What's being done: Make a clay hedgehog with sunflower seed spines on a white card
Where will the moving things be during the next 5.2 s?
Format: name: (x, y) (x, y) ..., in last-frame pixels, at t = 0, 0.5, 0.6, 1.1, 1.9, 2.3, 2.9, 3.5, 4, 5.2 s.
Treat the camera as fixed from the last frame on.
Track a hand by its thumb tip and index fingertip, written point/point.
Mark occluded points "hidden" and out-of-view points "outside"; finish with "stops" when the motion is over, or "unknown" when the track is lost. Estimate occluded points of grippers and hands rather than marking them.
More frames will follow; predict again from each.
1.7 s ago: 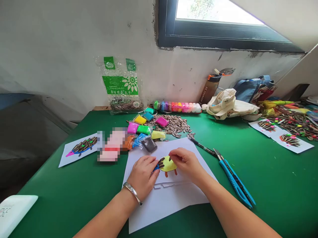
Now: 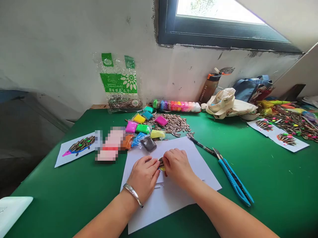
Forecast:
right hand: (166, 157)/(167, 163) (168, 159)/(168, 164) (167, 160)/(168, 164) (170, 155)/(169, 158) (178, 137)/(176, 138) (171, 159)/(167, 160) (166, 161)/(166, 166) (166, 164)/(167, 168) (165, 166)/(167, 169) (169, 159)/(169, 164)

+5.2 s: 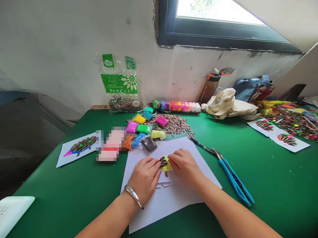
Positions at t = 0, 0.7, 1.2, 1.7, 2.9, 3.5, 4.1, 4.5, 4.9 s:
striped sunflower seed: hidden hidden hidden (172, 152) (163, 162) stops
right hand: (170, 159)/(170, 164) (187, 140)/(185, 143) (173, 133)/(174, 135) (176, 149)/(171, 151) (168, 166)/(167, 170) stops

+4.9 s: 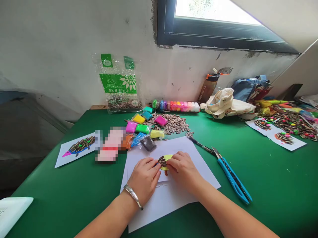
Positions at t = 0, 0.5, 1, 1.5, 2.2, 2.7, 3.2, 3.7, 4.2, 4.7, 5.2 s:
left hand: (159, 170)/(163, 165) (159, 171)/(162, 166) (157, 170)/(160, 165) (157, 170)/(161, 166) (158, 170)/(162, 165) (158, 170)/(163, 167) (158, 171)/(163, 166) (159, 172)/(163, 167) (159, 173)/(162, 169) (159, 174)/(161, 171) (158, 174)/(161, 172)
right hand: (168, 166)/(169, 171) (169, 164)/(169, 169) (167, 137)/(167, 141) (175, 145)/(172, 147) (171, 167)/(165, 171) (168, 168)/(163, 170) (166, 167)/(162, 169) (167, 169)/(164, 169) (168, 166)/(167, 173) stops

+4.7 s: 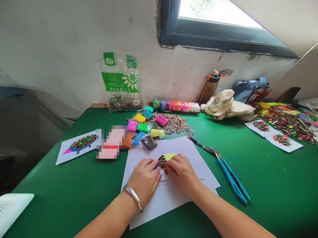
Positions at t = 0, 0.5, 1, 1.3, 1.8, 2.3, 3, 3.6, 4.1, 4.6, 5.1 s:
striped sunflower seed: hidden hidden hidden hidden hidden hidden (174, 152) (168, 165) (166, 166) stops
left hand: (160, 172)/(162, 170) (159, 172)/(162, 170) (159, 173)/(161, 171) (158, 172)/(162, 167) (157, 169)/(161, 163) (157, 170)/(160, 164) (158, 169)/(161, 162) (159, 169)/(163, 161) (160, 169)/(164, 162) (160, 169)/(164, 164) (160, 171)/(164, 165)
right hand: (168, 165)/(168, 172) (169, 166)/(168, 172) (168, 166)/(168, 172) (170, 165)/(168, 171) (177, 153)/(174, 155) (173, 132)/(172, 134) (178, 150)/(174, 152) (172, 166)/(170, 169) (173, 166)/(169, 170) (172, 166)/(168, 171) (170, 166)/(168, 172)

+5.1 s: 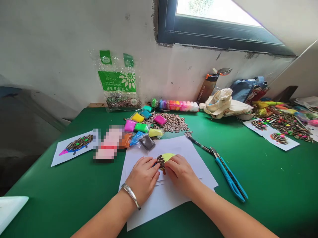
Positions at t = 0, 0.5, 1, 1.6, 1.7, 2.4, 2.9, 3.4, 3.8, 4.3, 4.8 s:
left hand: (158, 171)/(162, 165) (157, 171)/(162, 165) (158, 171)/(162, 165) (157, 171)/(161, 166) (158, 172)/(162, 168) (159, 175)/(163, 172) (159, 174)/(162, 172) (158, 175)/(163, 171) (158, 175)/(163, 171) (156, 170)/(161, 168) (152, 164)/(157, 162)
right hand: (168, 166)/(166, 172) (171, 165)/(170, 170) (170, 166)/(169, 172) (170, 166)/(169, 171) (170, 166)/(169, 171) (169, 166)/(168, 171) (168, 166)/(168, 171) (169, 165)/(168, 170) (171, 163)/(169, 167) (179, 135)/(176, 136) (178, 132)/(176, 133)

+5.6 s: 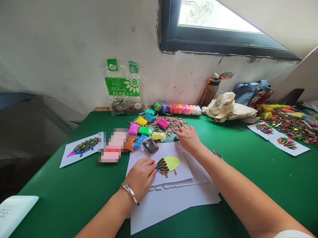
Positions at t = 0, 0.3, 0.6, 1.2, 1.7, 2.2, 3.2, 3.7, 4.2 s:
striped sunflower seed: hidden hidden (175, 156) (178, 156) (165, 168) (163, 167) (174, 161) (175, 156) (172, 155)
right hand: (180, 136)/(178, 138) (182, 142)/(177, 142) (179, 153)/(174, 154) (181, 155)/(176, 154) (168, 172)/(168, 176) (166, 170)/(167, 174) (172, 157)/(170, 161) (176, 154)/(172, 152) (175, 156)/(170, 156)

